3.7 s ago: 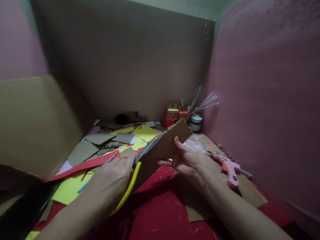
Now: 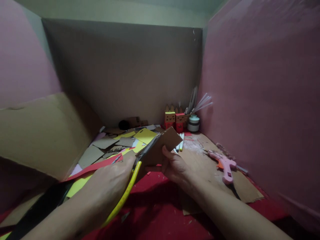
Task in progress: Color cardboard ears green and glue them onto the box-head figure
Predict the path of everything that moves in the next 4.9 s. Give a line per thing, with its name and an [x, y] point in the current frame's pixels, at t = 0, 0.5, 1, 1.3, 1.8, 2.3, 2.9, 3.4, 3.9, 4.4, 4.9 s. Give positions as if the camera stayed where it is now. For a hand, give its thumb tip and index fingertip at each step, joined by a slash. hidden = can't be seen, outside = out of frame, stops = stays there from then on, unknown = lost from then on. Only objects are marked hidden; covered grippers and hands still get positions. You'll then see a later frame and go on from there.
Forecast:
brown cardboard strip: [156, 152] [148, 162] [153, 164] [152, 164] [152, 149] [153, 152] [153, 155] [151, 154] [153, 155] [151, 155] [150, 157]
red and yellow handled scissors: hidden hidden [126, 163] [126, 166] [120, 168] stops
right hand: [161, 145]/[157, 144] [165, 141]/[162, 141] [166, 142]/[166, 143] [164, 147]/[165, 144] [160, 152]/[152, 144] [152, 161]/[152, 145] [152, 158]/[153, 148] [151, 157]/[149, 154] [153, 156]/[152, 156] [154, 159]/[150, 160] [158, 175]/[152, 166]

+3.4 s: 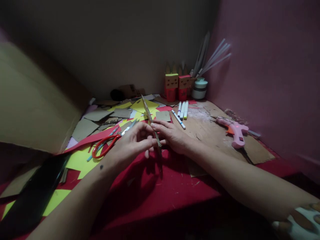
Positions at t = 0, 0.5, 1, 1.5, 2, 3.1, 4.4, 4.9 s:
left hand: [161, 139]/[156, 134] [164, 145]/[159, 137] [164, 151]/[158, 141] [163, 150]/[159, 142] [161, 149]/[158, 142] [159, 152]/[160, 143] [159, 148]/[158, 143] [161, 149]/[158, 143]
right hand: [150, 124]/[148, 122] [153, 123]/[152, 124] [154, 127]/[150, 128] [161, 142]/[153, 134] [164, 151]/[152, 138] [165, 149]/[152, 138] [162, 150]/[152, 136] [163, 148]/[151, 134]

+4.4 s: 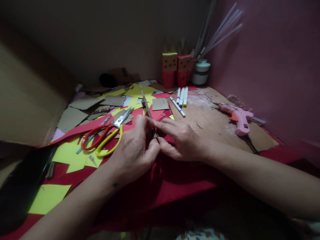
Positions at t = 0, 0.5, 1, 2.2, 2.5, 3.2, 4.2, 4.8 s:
left hand: [156, 137]/[155, 132] [158, 138]/[155, 132] [157, 135]/[154, 130] [158, 136]/[160, 142] [154, 135]/[156, 143] [155, 130]/[156, 143] [155, 130]/[150, 145] [156, 132]/[151, 145]
right hand: [159, 139]/[148, 124] [160, 138]/[146, 122] [161, 136]/[161, 138] [159, 131]/[162, 134] [159, 128]/[163, 133] [159, 128]/[162, 135] [160, 132]/[165, 136] [158, 132]/[162, 139]

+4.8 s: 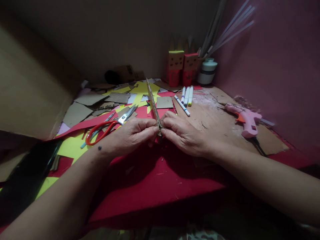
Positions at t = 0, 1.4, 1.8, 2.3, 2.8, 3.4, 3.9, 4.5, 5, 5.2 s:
brown cardboard strip: [154, 109] [156, 109] [157, 106] [155, 107] [165, 103] [162, 104] [160, 105] [163, 109] [160, 108] [157, 108]
left hand: [160, 129]/[156, 143] [162, 131]/[155, 143] [162, 131]/[157, 138] [158, 131]/[156, 140] [158, 128]/[157, 130] [158, 128]/[156, 133] [160, 133]/[155, 140] [158, 132]/[154, 139] [160, 129]/[157, 138] [160, 130]/[157, 137]
right hand: [162, 129]/[166, 137] [165, 132]/[167, 137] [164, 128]/[169, 133] [161, 130]/[164, 134] [160, 131]/[163, 137] [158, 132]/[163, 139] [164, 127]/[171, 134] [165, 134]/[167, 139] [157, 137]/[164, 139] [159, 135]/[162, 139]

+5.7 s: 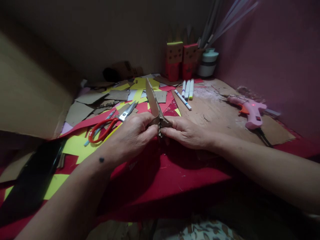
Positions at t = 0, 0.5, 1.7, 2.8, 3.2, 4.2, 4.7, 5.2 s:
brown cardboard strip: [154, 105] [153, 103] [152, 103] [156, 103] [158, 102] [159, 99] [158, 100] [154, 102]
left hand: [160, 126]/[156, 135] [171, 133]/[164, 130] [160, 128]/[160, 133] [161, 128]/[160, 134] [161, 126]/[158, 131] [162, 125]/[161, 128] [162, 126]/[159, 129] [160, 126]/[158, 128]
right hand: [161, 130]/[165, 138] [161, 127]/[164, 132] [163, 126]/[167, 130] [165, 126]/[170, 134] [165, 122]/[168, 135] [167, 117]/[169, 125] [165, 122]/[167, 129] [165, 122]/[169, 126]

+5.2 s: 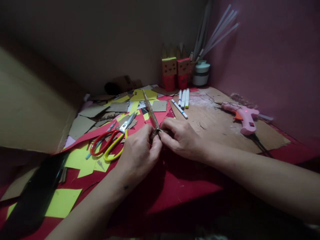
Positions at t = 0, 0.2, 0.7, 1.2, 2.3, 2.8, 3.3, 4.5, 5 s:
brown cardboard strip: [151, 115] [151, 114] [154, 113] [155, 112] [150, 113] [145, 110] [147, 110] [138, 113] [141, 112]
left hand: [157, 137]/[155, 139] [156, 134]/[155, 133] [155, 135]/[153, 144] [155, 134]/[154, 139] [158, 135]/[156, 137] [155, 135]/[155, 143] [156, 134]/[156, 140] [119, 121]/[99, 110] [143, 110]/[146, 113]
right hand: [162, 133]/[166, 136] [160, 135]/[164, 141] [158, 138]/[163, 143] [160, 136]/[164, 141] [163, 133]/[166, 139] [161, 135]/[163, 141] [163, 133]/[165, 137] [174, 117]/[177, 116] [168, 121]/[161, 121]

